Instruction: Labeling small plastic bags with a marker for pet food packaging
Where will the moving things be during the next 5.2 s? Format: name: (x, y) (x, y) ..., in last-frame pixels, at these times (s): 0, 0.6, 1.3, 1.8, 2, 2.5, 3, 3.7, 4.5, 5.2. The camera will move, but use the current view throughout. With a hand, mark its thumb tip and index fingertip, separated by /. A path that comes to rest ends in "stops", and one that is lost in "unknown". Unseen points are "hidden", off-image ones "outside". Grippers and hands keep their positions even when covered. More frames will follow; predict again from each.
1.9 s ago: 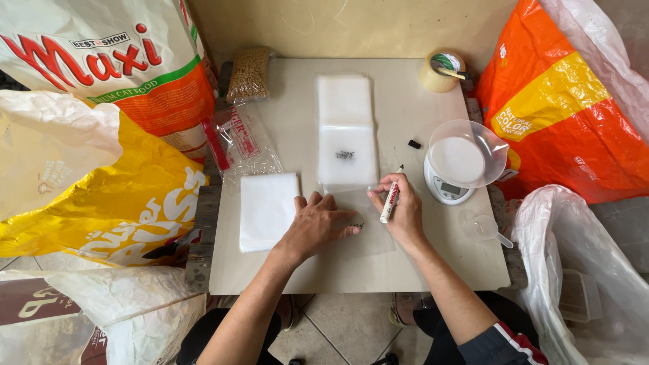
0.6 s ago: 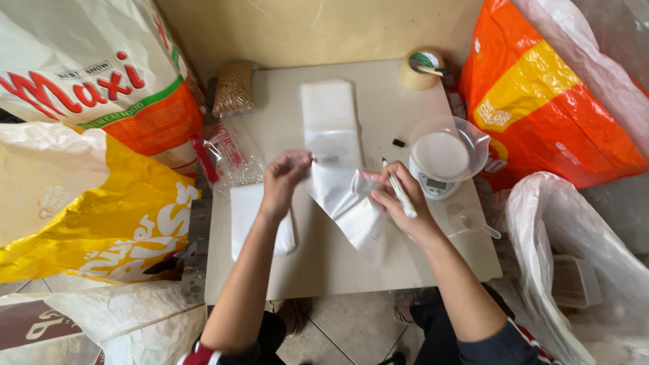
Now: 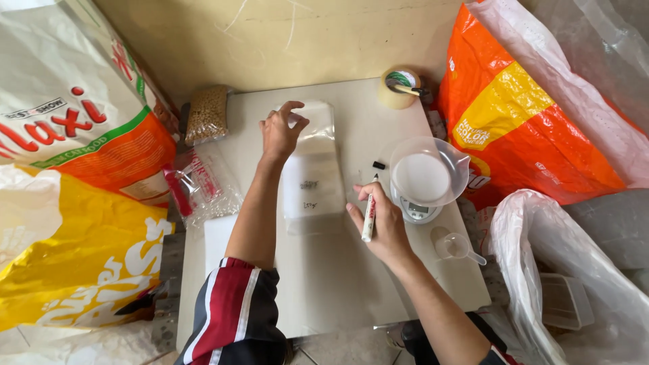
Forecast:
white marker pen: (370, 211) (366, 216) (358, 221) (369, 227) (361, 227) (336, 227) (344, 220) (333, 228) (349, 206) (345, 209)
small clear plastic bag: hidden hidden hidden (240, 256) (240, 255) (233, 252) (226, 241) (212, 194) (212, 203) (237, 233)
left hand: (305, 123)/(302, 108) (303, 117)/(285, 92) (287, 185)/(275, 173) (239, 278)/(237, 247) (237, 266)/(236, 248) (216, 245)/(219, 244) (203, 209)/(209, 212) (200, 172)/(183, 166) (220, 199)/(220, 196) (265, 218)/(274, 195)
right hand: (348, 205)/(362, 201) (342, 213)/(355, 208) (344, 226)/(352, 216) (354, 233)/(362, 222) (346, 229)/(354, 219) (319, 224)/(329, 222) (326, 217)/(334, 213) (319, 227)/(326, 223) (336, 201)/(346, 196) (330, 207)/(339, 200)

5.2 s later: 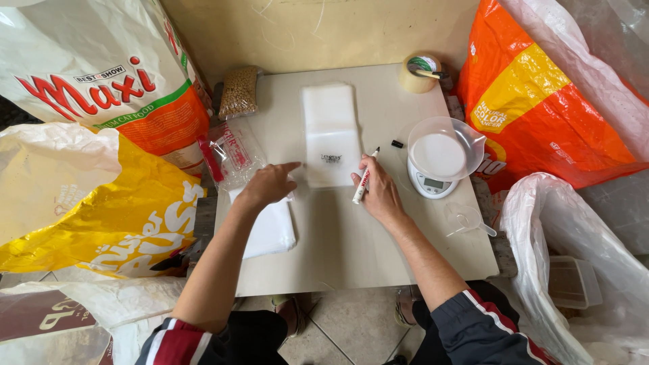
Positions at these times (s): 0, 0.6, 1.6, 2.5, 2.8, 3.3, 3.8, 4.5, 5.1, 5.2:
white marker pen: (365, 178) (370, 176) (398, 179) (394, 180) (384, 186) (363, 202) (362, 207) stops
small clear plastic bag: (266, 197) (231, 133) (347, 145) (341, 198) (337, 202) (331, 209) stops
left hand: (291, 185)/(299, 165) (206, 94)/(205, 58) (334, 185)/(339, 182) (347, 239)/(349, 232) (322, 214)/(325, 200) (325, 226)/(329, 202) (328, 231)/(332, 205) stops
right hand: (352, 176)/(361, 170) (354, 174)/(367, 167) (381, 170)/(394, 164) (381, 172)/(372, 160) (362, 180)/(356, 176) (340, 208)/(341, 203) (342, 213)/(340, 209) stops

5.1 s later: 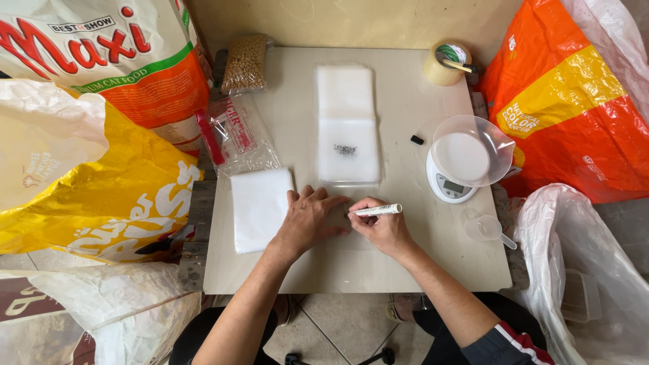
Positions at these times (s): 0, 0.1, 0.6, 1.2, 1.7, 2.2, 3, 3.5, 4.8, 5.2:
white marker pen: (376, 210) (378, 210) (377, 210) (379, 210) (379, 210) (386, 208) (386, 211) (386, 211) (398, 190) (420, 209)
small clear plastic bag: (348, 211) (348, 211) (348, 211) (348, 211) (348, 211) (348, 211) (348, 211) (348, 211) (358, 202) (363, 219)
left hand: (341, 233)/(345, 203) (342, 233)/(344, 203) (342, 233)/(344, 201) (342, 233)/(343, 200) (341, 233)/(344, 201) (341, 233)/(343, 200) (341, 233)/(343, 201) (343, 234)/(343, 200) (334, 189)/(327, 193) (327, 170)/(365, 181)
right hand: (351, 216)/(352, 211) (351, 215)/(353, 211) (353, 213)/(353, 208) (354, 214)/(355, 211) (355, 216)/(355, 212) (364, 213)/(361, 208) (362, 216)/(361, 211) (362, 217)/(360, 213) (372, 185)/(387, 177) (382, 208)/(401, 203)

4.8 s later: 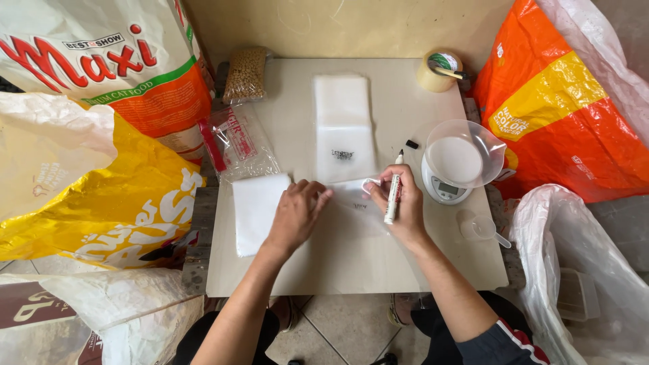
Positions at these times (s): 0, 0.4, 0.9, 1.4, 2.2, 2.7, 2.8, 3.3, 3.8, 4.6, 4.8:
white marker pen: (393, 191) (414, 207) (433, 185) (430, 182) (418, 196) (395, 207) (396, 206) (385, 212) (390, 208) (402, 199) (406, 199)
small clear plastic bag: (355, 202) (359, 217) (357, 153) (349, 132) (360, 126) hidden hidden hidden hidden hidden hidden
left hand: (333, 191)/(326, 195) (325, 171)/(362, 182) (348, 112)/(341, 89) (347, 87)/(334, 63) (283, 189)/(281, 173) (268, 214)/(268, 210) (268, 209)/(266, 207) (278, 226)/(272, 204) (274, 219)/(272, 215) (253, 204)/(250, 204) (252, 207)/(253, 208)
right hand: (369, 187)/(383, 178) (378, 206)/(396, 201) (405, 171)/(416, 169) (404, 169)/(416, 170) (391, 187)/(403, 186) (376, 204)/(382, 203) (377, 203)/(382, 202) (370, 209)/(372, 205) (374, 205)/(376, 200) (386, 195)/(388, 191) (388, 194)/(392, 191)

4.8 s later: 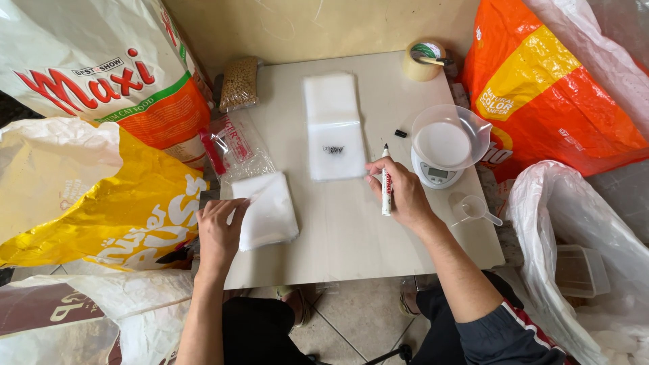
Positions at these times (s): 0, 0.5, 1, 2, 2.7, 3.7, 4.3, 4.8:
white marker pen: (386, 182) (382, 183) (384, 182) (390, 178) (410, 168) (387, 178) (376, 189) (374, 199)
small clear plastic bag: (263, 207) (264, 209) (262, 206) (282, 66) (364, 127) (335, 179) (339, 192) (338, 205)
left hand: (246, 202)/(247, 204) (248, 198)/(244, 216) (247, 188)/(249, 190) outside (355, 164)/(351, 164) (359, 221)/(359, 226) (339, 223)/(330, 199) (338, 231)/(337, 200)
right hand: (370, 180)/(372, 176) (367, 182)/(369, 176) (369, 182)/(370, 175) (374, 175)/(378, 169) (393, 160)/(398, 158) (372, 176)/(375, 170) (365, 191)/(365, 184) (359, 186)/(350, 179)

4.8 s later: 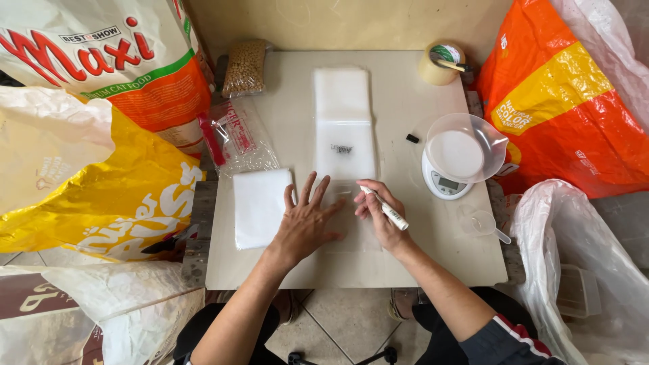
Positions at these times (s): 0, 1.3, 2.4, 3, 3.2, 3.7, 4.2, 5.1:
right hand: (371, 194)/(360, 184) (357, 214)/(356, 212) (351, 216)/(351, 212) (354, 218)/(353, 213) (354, 217)/(353, 212) (353, 216)/(352, 213) (360, 214)/(358, 211) (360, 216)/(357, 213)

